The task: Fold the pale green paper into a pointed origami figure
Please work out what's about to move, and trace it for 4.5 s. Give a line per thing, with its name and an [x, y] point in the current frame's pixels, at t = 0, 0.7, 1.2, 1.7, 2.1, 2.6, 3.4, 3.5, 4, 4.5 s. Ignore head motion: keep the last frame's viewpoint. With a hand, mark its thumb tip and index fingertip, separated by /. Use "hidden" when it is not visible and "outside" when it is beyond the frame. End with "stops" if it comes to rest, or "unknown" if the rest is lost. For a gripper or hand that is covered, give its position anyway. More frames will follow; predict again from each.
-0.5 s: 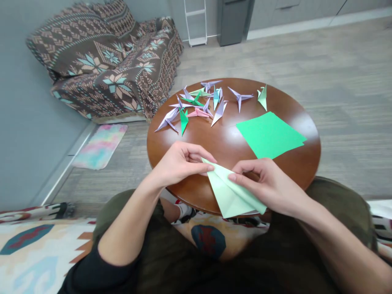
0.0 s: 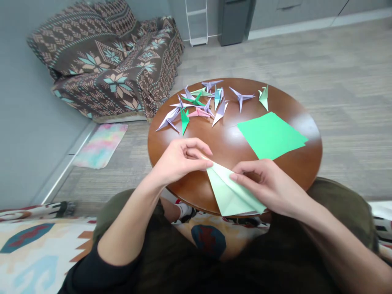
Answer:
pale green folded paper sheet: [232, 193] [229, 186] [220, 184] [208, 205] [207, 212] [207, 205] [242, 193] [243, 194] [239, 188] [245, 197]
left hand: [215, 166]/[210, 157] [230, 168]/[227, 165] [224, 161]/[220, 164] [225, 186]/[217, 193] [225, 192]/[212, 197] [224, 186]/[214, 191] [220, 163]/[214, 167] [218, 162]/[212, 167] [219, 156]/[231, 176] [231, 184]/[228, 182]
right hand: [230, 178]/[234, 192] [228, 172]/[231, 182] [223, 175]/[224, 186] [226, 182]/[229, 185] [229, 189]/[228, 194] [240, 172]/[240, 177] [233, 179]/[237, 185] [234, 181]/[238, 188] [233, 176]/[236, 181] [232, 176]/[235, 180]

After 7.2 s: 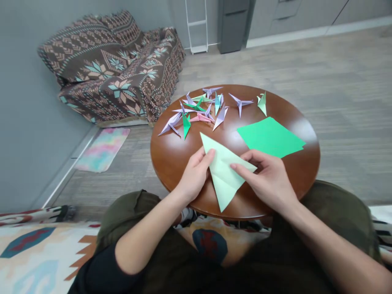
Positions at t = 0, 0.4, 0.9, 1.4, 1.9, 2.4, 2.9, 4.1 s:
pale green folded paper sheet: [225, 169] [218, 181] [220, 198] [222, 193] [221, 193] [218, 183] [216, 184] [222, 184]
left hand: [218, 151]/[223, 150] [224, 165]/[226, 171] [230, 186]/[230, 186] [224, 193]/[212, 185] [233, 193]/[228, 189] [218, 184]/[223, 181] [223, 178]/[216, 186] [226, 180]/[217, 182]
right hand: [232, 164]/[239, 170] [244, 161]/[244, 140] [240, 182]/[240, 183] [240, 179]/[241, 179] [234, 182]/[235, 185] [231, 174]/[229, 179] [236, 169]/[241, 173] [225, 175]/[232, 181]

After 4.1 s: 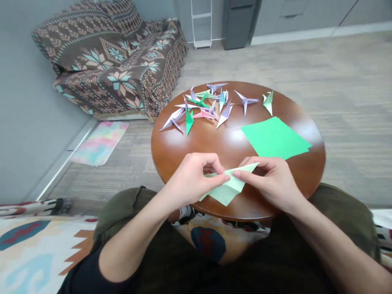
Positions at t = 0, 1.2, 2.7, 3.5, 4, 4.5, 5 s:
pale green folded paper sheet: [228, 184] [224, 184] [227, 185] [225, 182] [238, 154] [233, 159] [232, 163]
left hand: [232, 179]/[222, 181] [232, 178]/[228, 178] [234, 179]/[227, 175] [232, 173]/[229, 176] [237, 172]/[232, 157] [228, 164]/[225, 170] [228, 159]/[220, 166]
right hand: [231, 175]/[238, 181] [234, 170]/[235, 177] [229, 176]/[227, 178] [227, 176]/[225, 176] [251, 150]/[250, 149] [247, 155]/[244, 156] [241, 160]/[244, 158]

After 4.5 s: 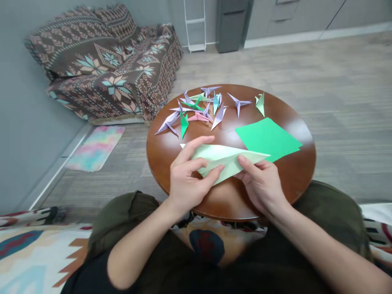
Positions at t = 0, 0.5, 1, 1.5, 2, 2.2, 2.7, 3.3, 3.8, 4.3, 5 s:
pale green folded paper sheet: [225, 161] [225, 166] [225, 172] [217, 184] [216, 188] [215, 188] [216, 184] [220, 202] [222, 209] [223, 202] [223, 202]
left hand: [221, 166]/[218, 173] [220, 161]/[212, 169] [226, 172]/[221, 169] [226, 172]/[224, 172] [223, 174]/[222, 175] [222, 175]/[220, 174] [223, 172]/[219, 172] [232, 176]/[225, 173] [226, 167]/[219, 171] [227, 173]/[224, 171] [229, 172]/[223, 174]
right hand: [238, 157]/[236, 158] [233, 162]/[236, 160] [222, 171]/[227, 176] [223, 173]/[224, 174] [227, 168]/[227, 171] [233, 162]/[235, 174] [230, 167]/[230, 168] [217, 180]/[224, 185] [215, 184]/[221, 192] [214, 184]/[216, 190] [214, 191]/[217, 190]

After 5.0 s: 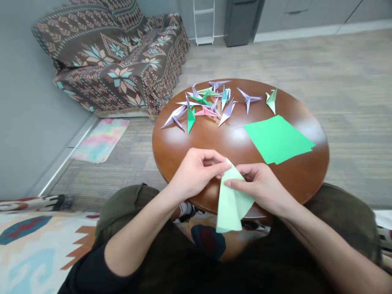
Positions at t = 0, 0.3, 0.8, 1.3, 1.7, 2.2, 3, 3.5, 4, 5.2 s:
pale green folded paper sheet: [232, 199] [234, 201] [234, 198] [233, 199] [232, 202] [231, 201] [238, 203] [235, 197] [236, 197] [239, 197]
right hand: [222, 187]/[224, 186] [224, 187]/[225, 188] [224, 177]/[224, 185] [224, 179]/[222, 185] [222, 181]/[224, 190] [222, 183]/[223, 189] [226, 175]/[228, 182] [226, 185]/[222, 182] [227, 181]/[226, 184] [231, 177]/[232, 184]

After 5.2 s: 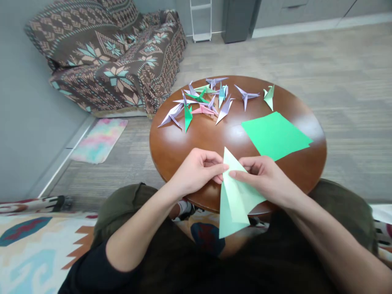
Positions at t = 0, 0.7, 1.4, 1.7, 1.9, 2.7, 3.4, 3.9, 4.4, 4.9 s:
pale green folded paper sheet: [236, 194] [243, 209] [246, 215] [243, 207] [243, 208] [235, 196] [230, 195] [229, 191] [232, 178] [231, 174]
left hand: [236, 173]/[228, 173] [224, 182]/[225, 184] [224, 174]/[221, 175] [227, 179]/[223, 180] [230, 179]/[226, 181] [231, 176]/[225, 178] [229, 170]/[221, 174] [229, 167]/[219, 171] [235, 176]/[222, 174] [231, 172]/[223, 170]
right hand: [228, 175]/[229, 182] [228, 188]/[242, 196] [229, 193]/[243, 199] [227, 185]/[232, 186] [228, 183]/[232, 187] [234, 181]/[237, 183] [234, 186]/[233, 189] [231, 182]/[232, 186] [233, 170]/[235, 174] [237, 158]/[238, 154]

